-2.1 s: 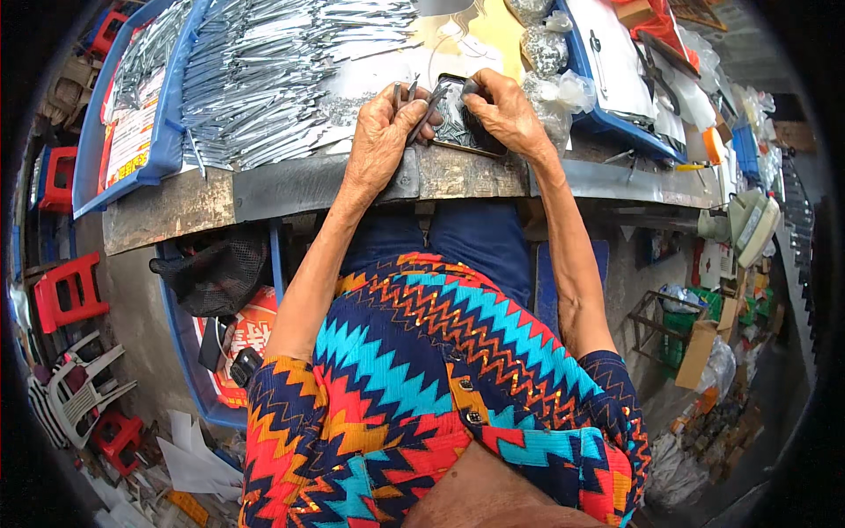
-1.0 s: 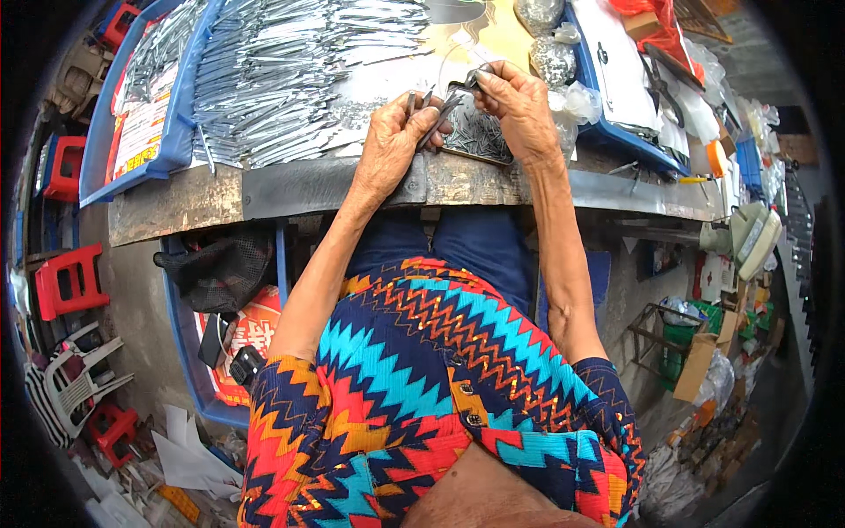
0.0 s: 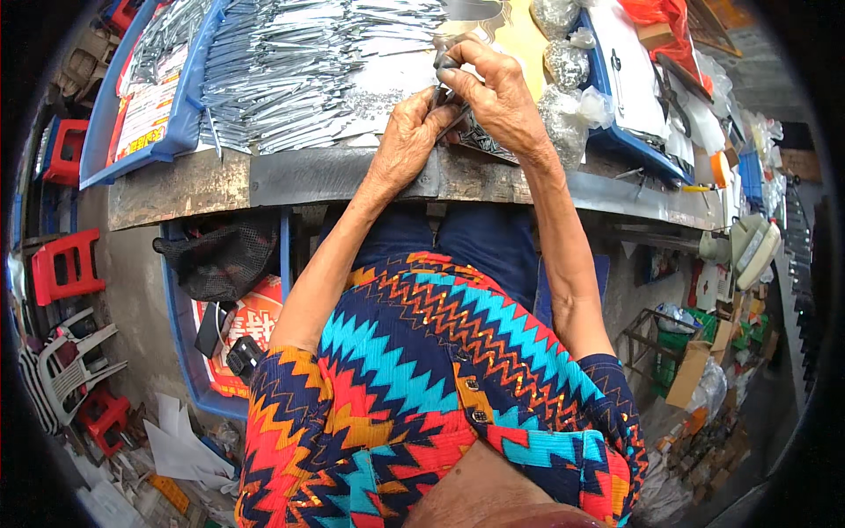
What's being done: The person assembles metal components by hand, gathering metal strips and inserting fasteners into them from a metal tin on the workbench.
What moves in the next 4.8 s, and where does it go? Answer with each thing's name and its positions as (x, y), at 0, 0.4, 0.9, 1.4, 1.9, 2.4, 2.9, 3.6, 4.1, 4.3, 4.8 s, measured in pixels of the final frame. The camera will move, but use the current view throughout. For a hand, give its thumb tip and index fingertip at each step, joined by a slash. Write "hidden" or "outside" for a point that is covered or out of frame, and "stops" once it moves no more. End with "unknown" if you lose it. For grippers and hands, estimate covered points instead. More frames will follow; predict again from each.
bundle of thin metal strips: (441, 100) (439, 92) (441, 88) outside outside hidden hidden hidden hidden hidden hidden
left hand: (456, 107)/(462, 112) (453, 109)/(462, 107) (453, 109)/(459, 108) (429, 7)/(434, 9) outside outside (429, 60)/(445, 42) (440, 113)/(452, 93) stops
right hand: (447, 73)/(451, 69) (446, 80)/(447, 72) (484, 58)/(478, 52) (506, 99)/(501, 97) (510, 123)/(507, 120) (513, 113)/(510, 105) (495, 106)/(496, 99) (485, 107)/(490, 99) (516, 124)/(524, 118) (571, 208)/(574, 196) (504, 121)/(506, 118)

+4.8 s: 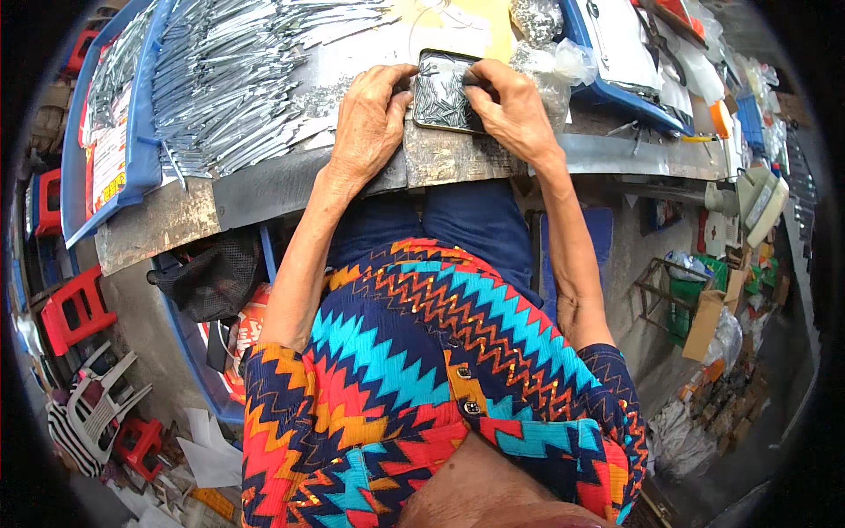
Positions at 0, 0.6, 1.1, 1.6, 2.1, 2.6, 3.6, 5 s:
right hand: (470, 89)/(472, 85) (445, 81)/(452, 71) (490, 102)/(504, 102) (492, 109)/(499, 108) (469, 83)/(473, 78) (464, 82)/(473, 76) (547, 170)/(554, 172) (466, 75)/(463, 67)

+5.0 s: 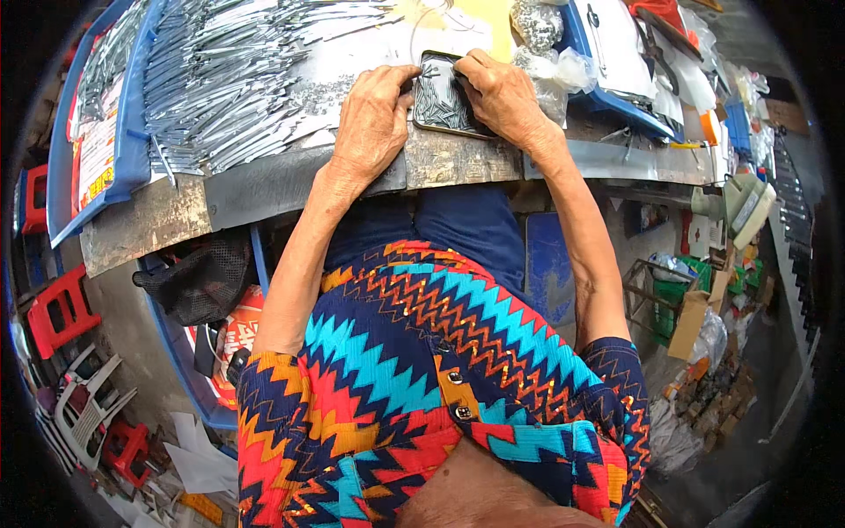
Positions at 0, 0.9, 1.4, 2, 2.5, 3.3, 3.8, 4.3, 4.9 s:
right hand: (467, 79)/(465, 70) (527, 128)/(529, 139) (563, 208)/(563, 204) (472, 84)/(472, 74) (464, 85)/(468, 73) (572, 204)/(569, 202) (565, 192)/(561, 193) (505, 126)/(509, 125) (485, 126)/(487, 107)

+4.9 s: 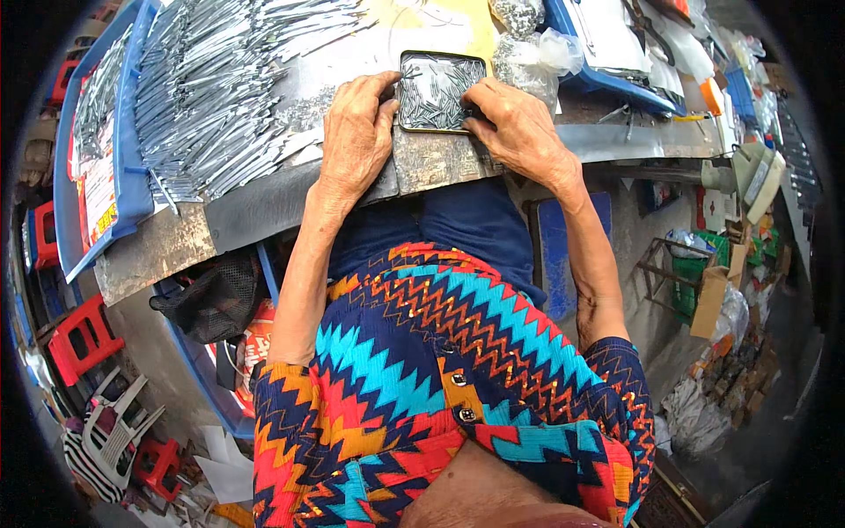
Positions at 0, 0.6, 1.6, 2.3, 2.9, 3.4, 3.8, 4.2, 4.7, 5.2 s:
right hand: (474, 120)/(473, 100) (456, 97)/(461, 88) (455, 94)/(457, 83) (452, 89)/(457, 79) (540, 163)/(542, 159) (467, 81)/(469, 72) (464, 82)/(467, 67) stops

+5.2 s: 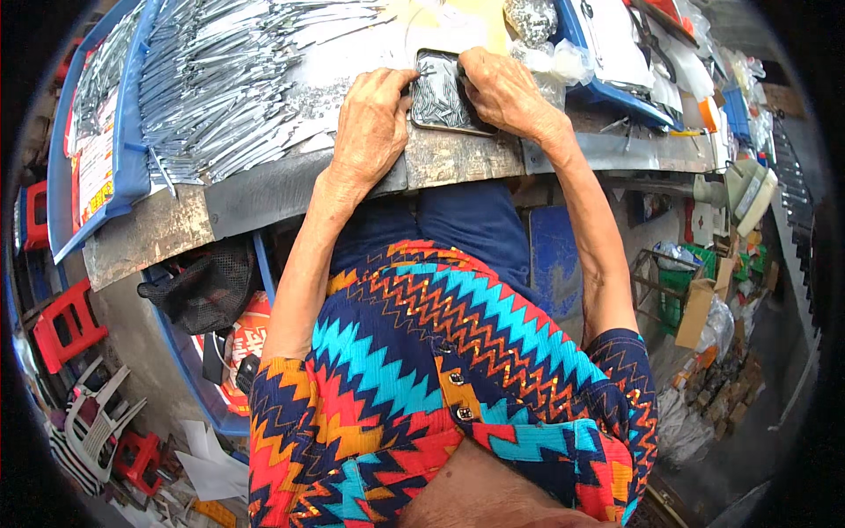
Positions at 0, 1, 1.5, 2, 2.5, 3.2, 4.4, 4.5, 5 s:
right hand: (472, 78)/(475, 69) (488, 122)/(487, 112) (478, 103)/(475, 94) (471, 78)/(472, 67) (472, 79)/(472, 70) (468, 81)/(476, 71) (469, 76)/(478, 67) (475, 75)/(486, 71) (559, 171)/(560, 172)

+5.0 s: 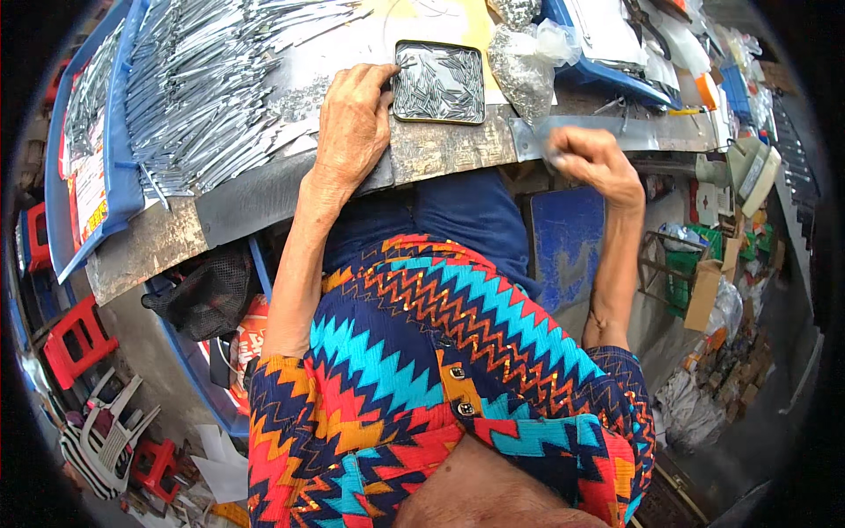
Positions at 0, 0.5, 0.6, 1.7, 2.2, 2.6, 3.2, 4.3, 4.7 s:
right hand: (550, 158)/(552, 159) (447, 76)/(450, 69) (444, 74)/(446, 64) (448, 69)/(455, 58) (442, 67)/(444, 56) (439, 68)/(435, 56) (508, 119)/(510, 107) (449, 80)/(448, 69) (456, 73)/(454, 63)

